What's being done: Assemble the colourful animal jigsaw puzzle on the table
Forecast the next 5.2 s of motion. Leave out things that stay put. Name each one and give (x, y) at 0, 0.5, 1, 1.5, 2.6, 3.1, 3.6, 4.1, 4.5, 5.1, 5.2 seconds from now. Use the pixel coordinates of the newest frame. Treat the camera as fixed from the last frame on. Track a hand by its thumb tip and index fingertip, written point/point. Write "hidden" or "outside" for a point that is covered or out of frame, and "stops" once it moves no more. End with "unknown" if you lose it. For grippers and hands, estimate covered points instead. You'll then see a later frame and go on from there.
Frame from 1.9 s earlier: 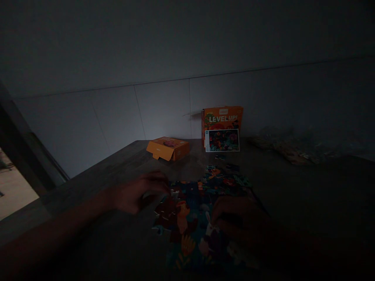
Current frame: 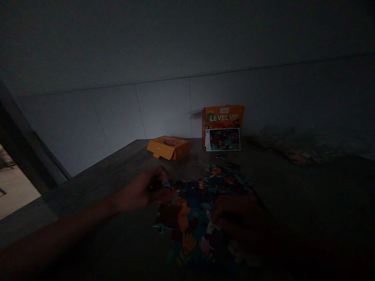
dark red jigsaw piece: (166, 193) (170, 185) (169, 192) (169, 196) hidden hidden hidden hidden hidden hidden hidden
red and navy jigsaw piece: hidden hidden hidden hidden hidden hidden (217, 187) (206, 205) (192, 194) (197, 192) (197, 193)
left hand: (168, 191)/(165, 187) (168, 186)/(166, 178) (167, 189)/(171, 182) (170, 203)/(180, 196) unknown
right hand: (219, 221)/(217, 228) (219, 221)/(217, 229) (219, 221)/(218, 228) (219, 221)/(217, 228) outside/(209, 255) (228, 189)/(227, 183) (222, 199)/(221, 187) (222, 238)/(212, 213) (239, 189)/(227, 177) (234, 227)/(233, 235) (232, 221)/(230, 228)

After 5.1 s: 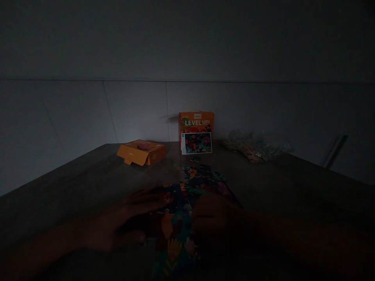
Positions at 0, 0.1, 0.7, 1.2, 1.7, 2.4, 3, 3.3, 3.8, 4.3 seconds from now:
red and navy jigsaw piece: (168, 198) (168, 198) (175, 212) stops
orange and navy jigsaw piece: hidden hidden (191, 176) (187, 186) (183, 188) (179, 190) (170, 183) stops
left hand: (143, 237)/(165, 204) (143, 235)/(165, 203) (143, 246)/(171, 220) (145, 207)/(163, 200) (156, 206)/(171, 190) (176, 193)/(173, 193) (166, 183)/(173, 183) (165, 182)/(172, 182) (163, 183)/(172, 185) (161, 186)/(173, 188)
right hand: (201, 228)/(200, 236) (200, 222)/(198, 229) (198, 184)/(190, 179) (199, 190)/(192, 190) (197, 190)/(191, 189) stops

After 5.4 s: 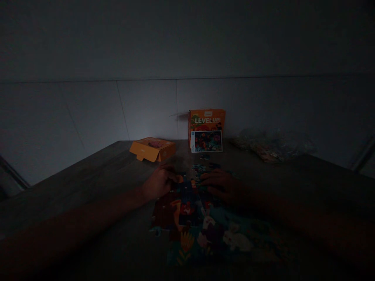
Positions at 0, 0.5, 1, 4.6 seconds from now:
left hand: (168, 181)/(178, 186) (164, 179)/(172, 184) (170, 181)/(178, 185) (205, 177)/(210, 166)
right hand: (208, 190)/(200, 187) (208, 189)/(200, 187) (209, 188)/(200, 187) (220, 159)/(222, 164)

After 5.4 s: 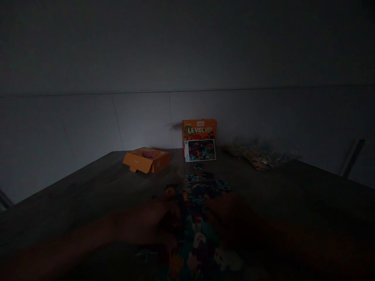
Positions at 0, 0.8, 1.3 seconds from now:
crimson patterned jigsaw piece: hidden (147, 205) (155, 199)
left hand: (174, 249)/(179, 224) (145, 214)/(150, 209) (147, 224)/(166, 209)
right hand: (208, 214)/(208, 216) (201, 203)/(206, 213) (214, 221)/(211, 217)

